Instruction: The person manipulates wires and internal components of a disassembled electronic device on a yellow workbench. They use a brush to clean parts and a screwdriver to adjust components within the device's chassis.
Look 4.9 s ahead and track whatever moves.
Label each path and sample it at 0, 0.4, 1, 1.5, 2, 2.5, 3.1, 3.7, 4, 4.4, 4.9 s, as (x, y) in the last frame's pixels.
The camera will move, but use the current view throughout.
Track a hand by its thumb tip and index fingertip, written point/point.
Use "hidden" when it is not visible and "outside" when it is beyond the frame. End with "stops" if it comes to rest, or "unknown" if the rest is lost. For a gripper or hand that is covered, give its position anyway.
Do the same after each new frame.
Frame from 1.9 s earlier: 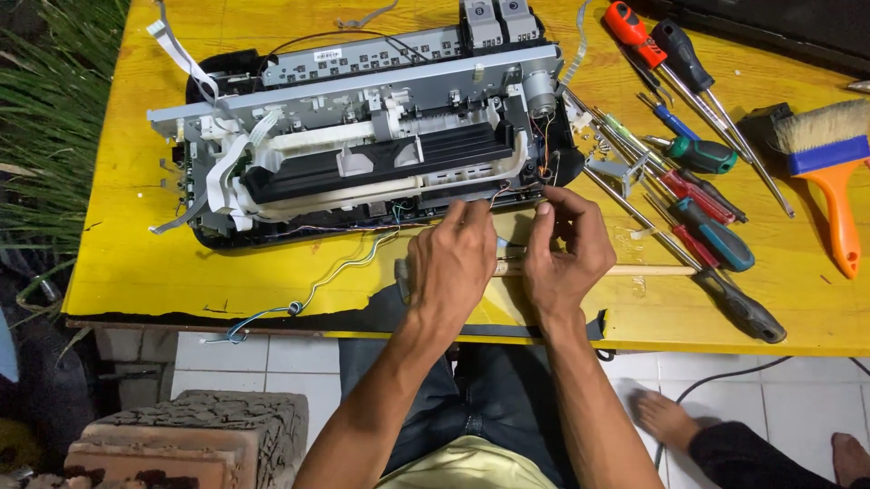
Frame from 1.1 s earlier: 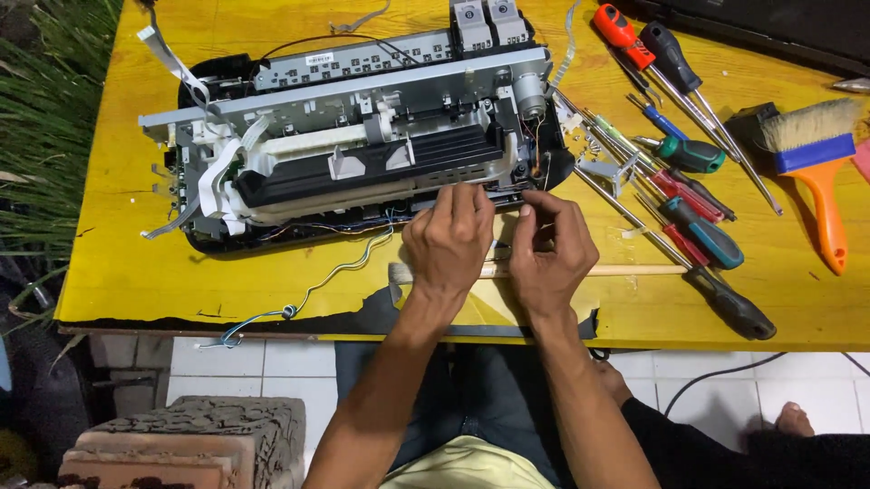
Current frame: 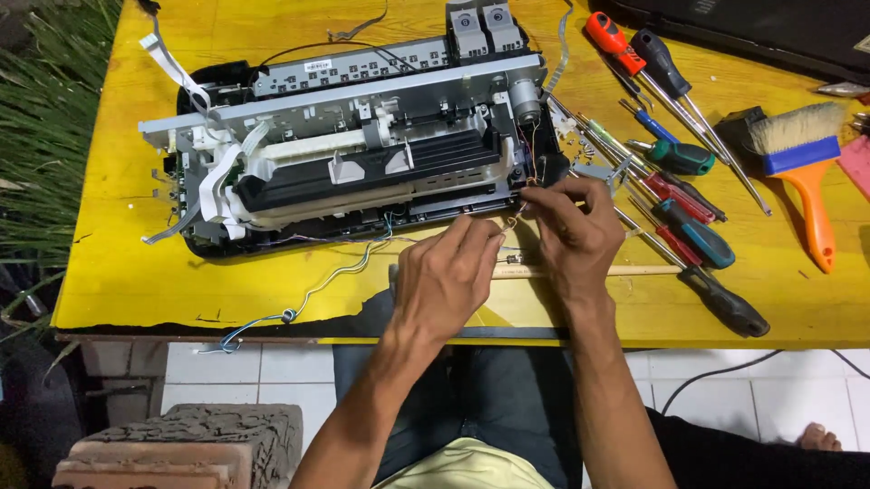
thin orange twisted wire: (401, 240) (392, 245) (436, 267) (434, 263) (434, 254) (388, 243) (370, 246) (366, 236) (374, 254) (382, 261) (383, 276)
left hand: (496, 238)/(494, 240) (478, 245)/(478, 247) (439, 271)/(439, 276) (436, 277)/(450, 260) (420, 265)/(439, 251) (303, 261)/(308, 250) (230, 277)/(242, 276) (201, 265)/(229, 258) (240, 283)/(262, 277) (306, 284)/(320, 275) (361, 283)/(365, 284)
right hand: (532, 194)/(527, 191) (542, 194)/(532, 199) (536, 217)/(530, 201) (497, 218)/(488, 217) (508, 209)/(497, 212) (520, 210)/(507, 205) (495, 214)/(481, 207) (481, 211)/(471, 200) (489, 221)/(482, 210) (536, 231)/(532, 213) (470, 263)/(454, 254)

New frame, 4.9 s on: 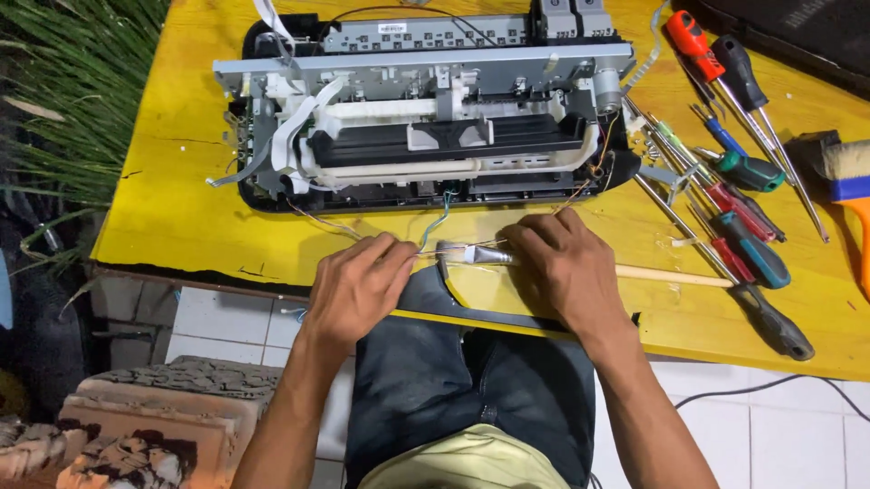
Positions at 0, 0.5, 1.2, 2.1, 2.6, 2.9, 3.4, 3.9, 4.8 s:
left hand: (412, 255)/(415, 257) (373, 258)/(386, 239) (398, 275)/(411, 246) (314, 94)/(328, 143) (521, 161)/(531, 108) (564, 154)/(596, 109) (552, 154)/(595, 123) (546, 154)/(586, 125) (429, 166)/(444, 143)
right hand: (521, 250)/(508, 239) (520, 236)/(510, 226) (504, 244)/(491, 230) (541, 286)/(538, 272) (583, 255)/(574, 247) (578, 149)/(612, 123) (588, 145)/(588, 131) (590, 145)/(595, 126) (609, 163)/(647, 117)

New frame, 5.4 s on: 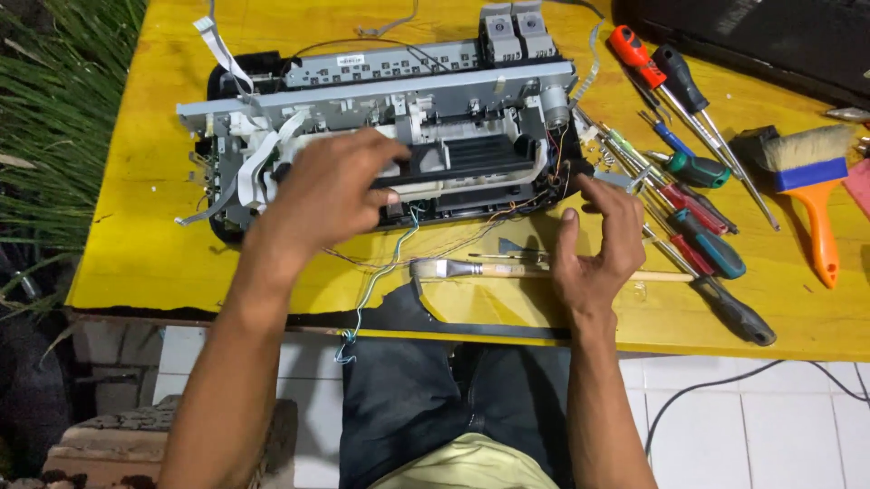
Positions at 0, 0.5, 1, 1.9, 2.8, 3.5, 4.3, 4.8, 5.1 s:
disassembled printer chassis: (385, 136) (392, 131) (385, 136) (378, 142) (373, 149) (374, 145) (378, 142) stops
long wooden-handled brush: (551, 272) (551, 272) (551, 272) (543, 271) (448, 244) (420, 245) (543, 274) (597, 286) (545, 301)
left hand: (400, 203)/(404, 166) (392, 205)/(402, 172) (390, 202)/(402, 169) (338, 210)/(336, 91) (343, 214)/(294, 156) (344, 204)/(298, 150) (334, 199)/(317, 120) (333, 208)/(289, 146) (333, 204)/(308, 132)
right hand: (575, 208)/(583, 175) (579, 210)/(581, 186) (603, 236)/(604, 216) (621, 283)/(619, 269) (546, 271)/(502, 244) (438, 287)/(422, 262) unknown

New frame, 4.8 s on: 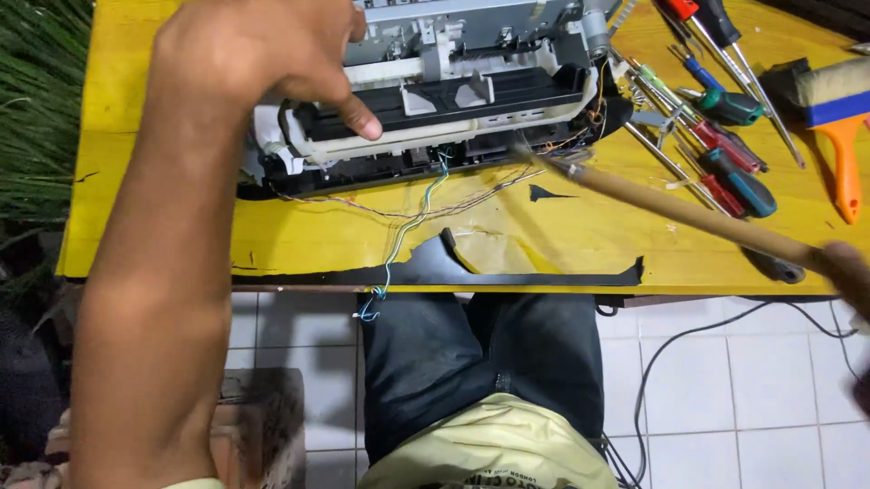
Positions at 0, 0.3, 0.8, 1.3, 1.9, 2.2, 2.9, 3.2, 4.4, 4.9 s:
disassembled printer chassis: (416, 75) (420, 72) (430, 67) (431, 63) (428, 66) (434, 64) (417, 72) stops
long wooden-handled brush: (673, 209) (613, 229) (652, 186) (512, 262) (506, 166) (476, 220) (673, 212) (695, 290) (634, 154) (646, 145)
thin orange twisted wire: (432, 215) (432, 215) (432, 215) (432, 215) (432, 215) (432, 215) (432, 215) (432, 215) (475, 161) (450, 163)
left hand: (372, 140)/(317, 69) (371, 136)/(335, 53) (379, 134)/(334, 56) (380, 135)/(343, 35) (391, 131)/(314, 77) (385, 135)/(321, 73) (374, 137)/(357, 29) (413, 202)/(411, 200) (590, 122)/(582, 118) (506, 174)/(494, 182)
right hand: (778, 276)/(747, 202) (777, 325)/(715, 254) (815, 311)/(749, 217) (698, 296)/(654, 291) (666, 167)/(620, 132) (659, 212)/(629, 181) (815, 276)/(778, 251) (814, 352)/(810, 338) (652, 271)/(668, 221) (653, 239)/(672, 207)

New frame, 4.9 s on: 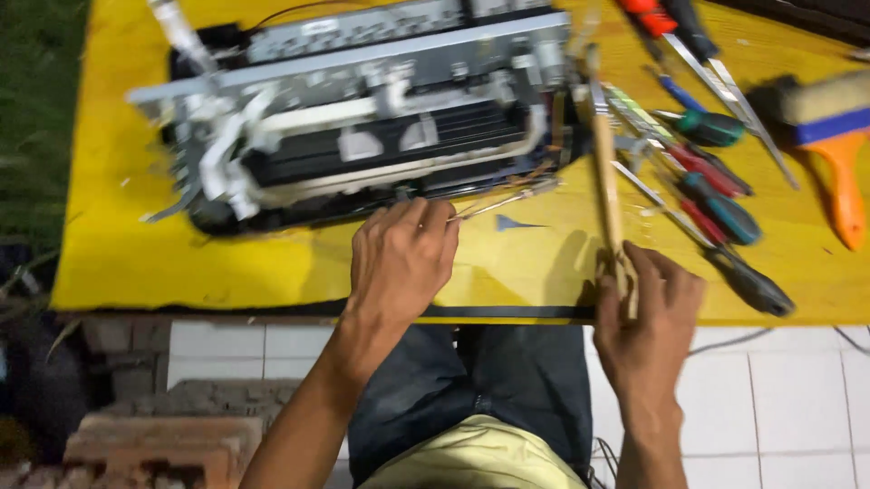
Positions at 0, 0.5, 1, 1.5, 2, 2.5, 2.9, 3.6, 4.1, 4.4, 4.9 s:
disassembled printer chassis: (364, 114) (364, 114) (364, 114) (364, 114) (364, 114) (367, 110) (323, 134) (331, 168) (335, 154) (338, 160) (344, 105)
long wooden-handled brush: (606, 177) (609, 194) stops
thin orange twisted wire: (401, 206) (299, 251) (379, 227) (399, 241) stops
left hand: (453, 218)/(440, 226) (263, 249)/(264, 256) (192, 252)/(181, 252) (214, 245)/(199, 227) (193, 221)/(158, 209) (202, 209)/(180, 170) (180, 281)/(143, 238) (294, 359)/(261, 338) (270, 361)/(245, 353) (274, 323)/(192, 251) (337, 275)/(264, 230)
right hand: (609, 276)/(625, 245) (303, 280)/(268, 249) (264, 271)/(265, 260) (298, 251)/(284, 248) (500, 186)/(512, 142) (525, 200)/(575, 136) (503, 212)/(547, 121) (482, 123)/(494, 26) (473, 104)/(491, 59) (435, 171)/(449, 139) (421, 93)/(438, 72)

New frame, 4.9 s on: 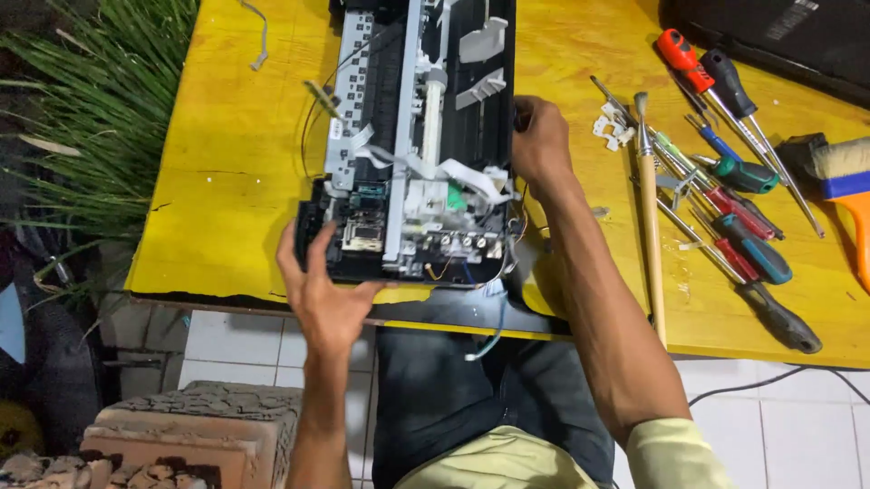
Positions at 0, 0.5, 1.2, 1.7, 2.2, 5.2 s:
disassembled printer chassis: (419, 122) (434, 94) (436, 87) (437, 93) (434, 84) (434, 84)
thin orange twisted wire: (523, 211) (523, 211) (566, 119) (553, 105) stops
blue and white wire: (506, 292) (506, 292) (506, 292) (530, 217) (623, 98) (619, 106)
left hand: (390, 275)/(336, 226) (420, 241)/(360, 195) (424, 224)/(378, 199) (419, 224)/(390, 217) (472, 283)/(478, 277) (364, 160)/(366, 163)
right hand: (488, 118)/(503, 101) (519, 102)/(523, 69) (562, 149)/(550, 148) (538, 233)/(541, 229) (702, 142)/(703, 140) (766, 340)/(860, 286)

